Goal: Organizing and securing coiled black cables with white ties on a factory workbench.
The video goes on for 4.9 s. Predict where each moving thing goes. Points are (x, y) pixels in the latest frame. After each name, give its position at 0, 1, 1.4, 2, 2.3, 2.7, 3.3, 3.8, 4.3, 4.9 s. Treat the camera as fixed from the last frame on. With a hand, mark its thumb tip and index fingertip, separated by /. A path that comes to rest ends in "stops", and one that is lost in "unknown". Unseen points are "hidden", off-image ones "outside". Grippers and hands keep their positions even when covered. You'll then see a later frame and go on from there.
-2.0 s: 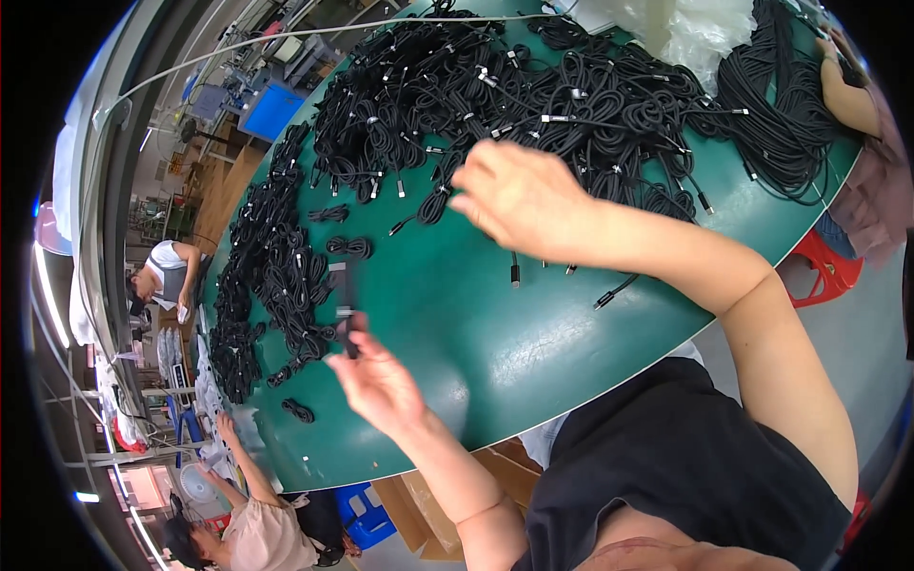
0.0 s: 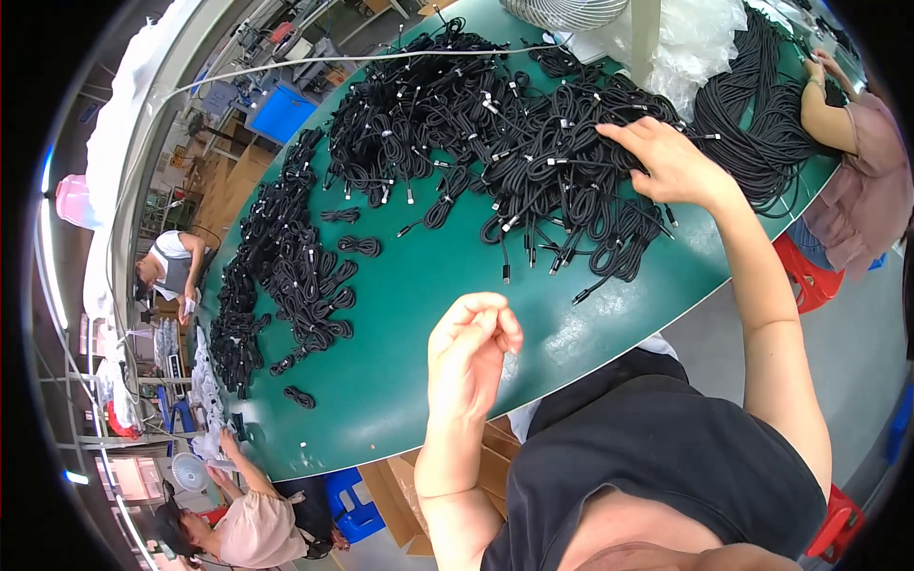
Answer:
coiled black cable: hidden (455, 242) (447, 273) (456, 262) (490, 258) (520, 231) (524, 224) (474, 214) (436, 209) (394, 218)
left hand: (486, 315)/(499, 304) (473, 260)/(449, 236) (456, 285)/(431, 253) (453, 289)/(455, 252) (498, 259)/(495, 238) (524, 236)/(518, 216) (524, 230)/(530, 212) (455, 216)/(487, 197) (423, 235)/(419, 209) (354, 239)/(371, 211)
right hand: (643, 169)/(607, 127) (439, 220)/(439, 201) (485, 247)/(460, 218) (503, 273)/(508, 259) (542, 264)/(543, 252) (575, 239)/(578, 229) (564, 230)/(562, 216) (500, 207)/(504, 167) (430, 175)/(444, 177) (420, 216)/(401, 210)

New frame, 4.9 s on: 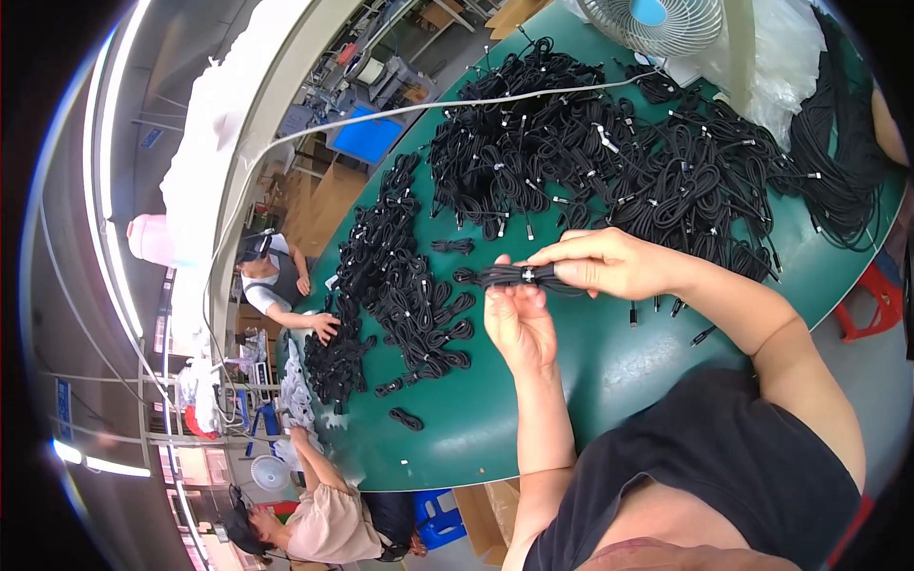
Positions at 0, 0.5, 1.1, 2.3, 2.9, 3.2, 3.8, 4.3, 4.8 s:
coiled black cable: (530, 276) (543, 282) (526, 289) (532, 290) (443, 296) hidden hidden hidden hidden
coiled black cable: (574, 218) (574, 218) (574, 218) (574, 218) (574, 218) (561, 252) (522, 274) (514, 283) (531, 278)
left hand: (488, 295)/(501, 263) (547, 289)/(543, 266) (526, 297)/(520, 271) (473, 297)/(501, 284) (416, 320)/(442, 304) (447, 301)/(456, 286) (528, 292)/(530, 259) (512, 286)/(514, 268) (533, 286)/(527, 264)
right hand: (563, 280)/(537, 268) (575, 293)/(572, 282) (574, 302)/(581, 292) (562, 276)/(548, 265) (564, 266)/(558, 246) (587, 260)/(567, 238) (536, 289)/(531, 257) (555, 292)/(556, 285) (557, 292)/(561, 281)

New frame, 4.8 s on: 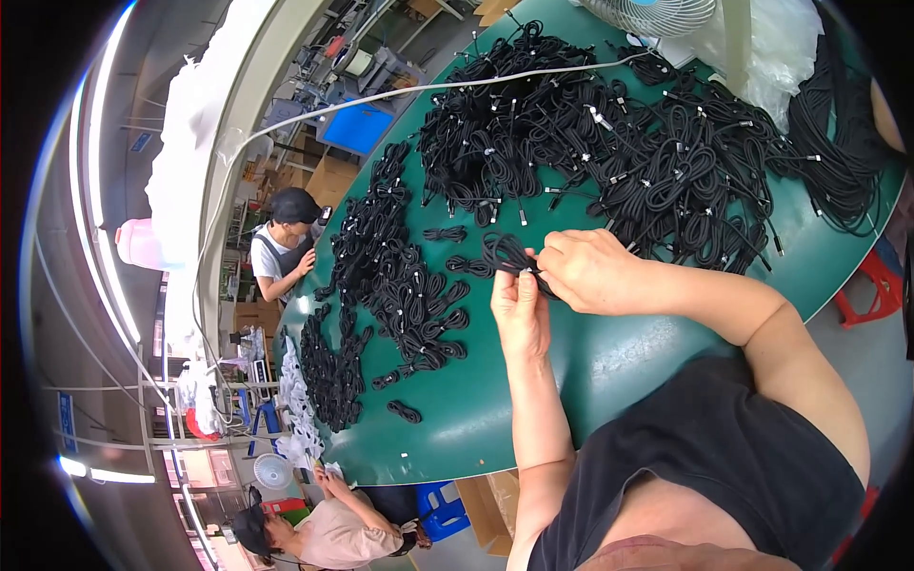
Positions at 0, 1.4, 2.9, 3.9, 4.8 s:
coiled black cable: (523, 266) (533, 267) (503, 268) (566, 274) (576, 248)
left hand: (525, 274)/(518, 250) (486, 284)/(497, 263) (508, 277)/(514, 254) (531, 274)/(570, 258) (553, 265)/(557, 244)
right hand: (550, 279)/(553, 268) (543, 237)/(532, 250) (552, 278)/(557, 268) (544, 198)/(528, 193) (561, 175)/(556, 180)

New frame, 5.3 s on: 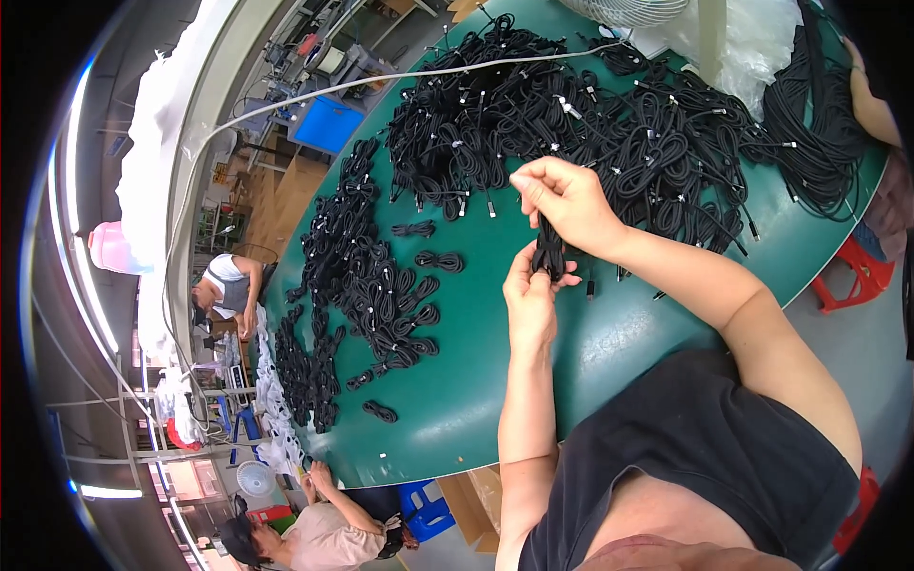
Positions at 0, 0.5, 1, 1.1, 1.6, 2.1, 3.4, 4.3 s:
coiled black cable: (550, 246) (556, 231) (570, 255) (570, 256) (570, 260) (524, 240) hidden hidden
left hand: (546, 265)/(548, 241) (556, 258)/(541, 233) (559, 268)/(588, 250) (566, 268)/(593, 255) (567, 259)/(588, 258) (488, 257)/(508, 236) (470, 266)/(473, 252) (525, 276)/(542, 250)
right hand: (518, 185)/(515, 186) (529, 153)/(524, 163) (516, 179)/(509, 200) (516, 178)/(508, 204) (528, 164)/(518, 188) (515, 195)/(525, 209) (556, 145)/(551, 136) (511, 216)/(517, 219)

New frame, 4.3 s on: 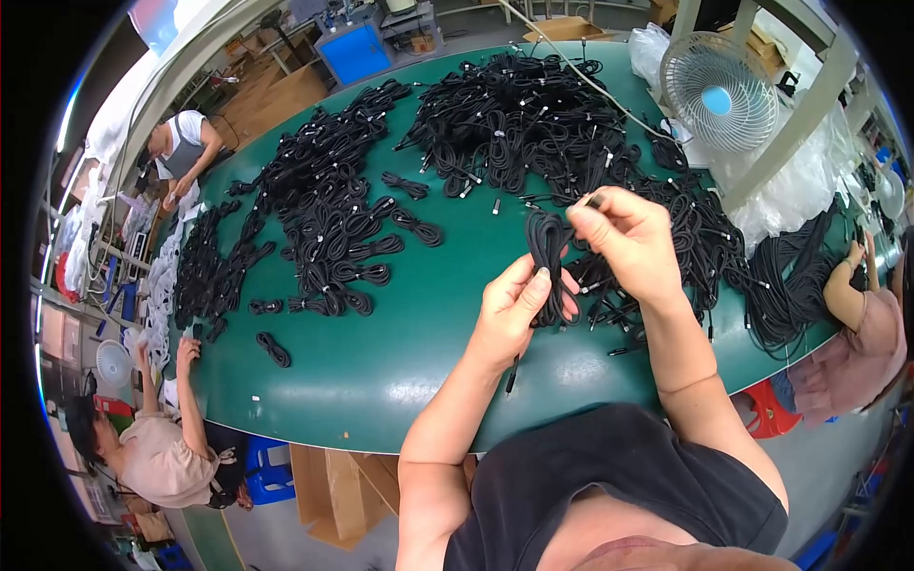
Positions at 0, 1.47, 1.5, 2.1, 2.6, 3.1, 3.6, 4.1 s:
coiled black cable: (547, 267) (524, 244) (522, 243) (497, 252) (536, 268) (531, 271) stops
left hand: (546, 274)/(564, 261) (461, 242)/(519, 239) (465, 239)/(525, 236) (466, 260)/(490, 225) (545, 271)/(550, 252) (532, 262)/(540, 243) stops
right hand: (575, 216)/(573, 222) (557, 284)/(557, 268) (557, 288)/(554, 273) (534, 306)/(527, 299) (549, 272)/(558, 249) (548, 259)/(556, 264) (543, 263)/(549, 266) (541, 260)/(547, 264)

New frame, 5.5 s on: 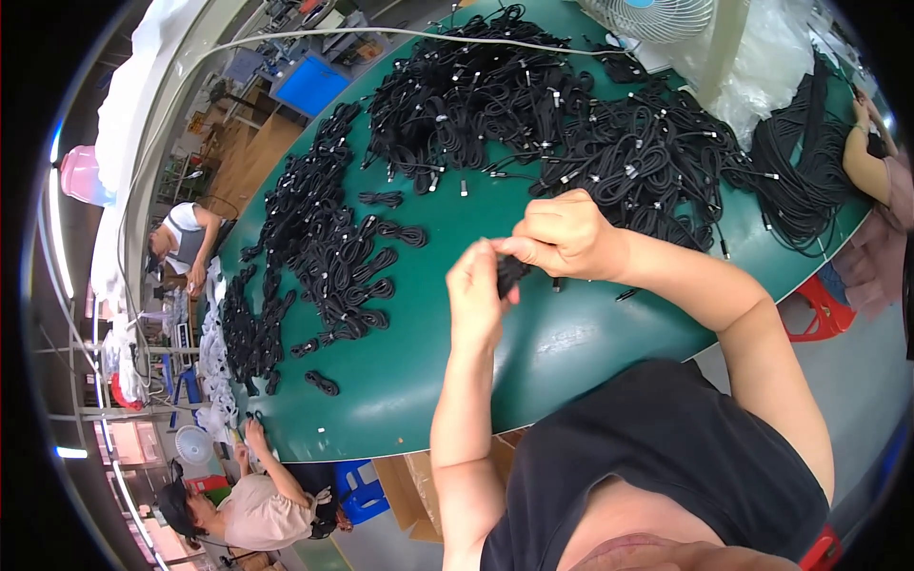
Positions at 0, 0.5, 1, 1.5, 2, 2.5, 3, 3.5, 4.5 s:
coiled black cable: (514, 267) (549, 343) (533, 289) (461, 277) hidden hidden hidden hidden hidden
coiled black cable: hidden hidden hidden hidden (531, 186) (493, 278) (492, 277) (488, 276) (531, 272)
left hand: (485, 240)/(512, 247) (531, 314)/(561, 349) (493, 272)/(522, 296) (440, 281)/(477, 292) (475, 267)/(495, 254) (470, 280)/(495, 256) (479, 285)/(473, 246) (477, 283)/(468, 250) (514, 299)/(518, 272)
right hand: (508, 258)/(522, 243) (554, 338)/(570, 328) (527, 262)/(538, 266) (550, 221)/(555, 196) (540, 198)/(541, 181) (541, 287)/(543, 257) (539, 306)/(548, 299) (531, 300)/(542, 293) (520, 235)/(520, 230)

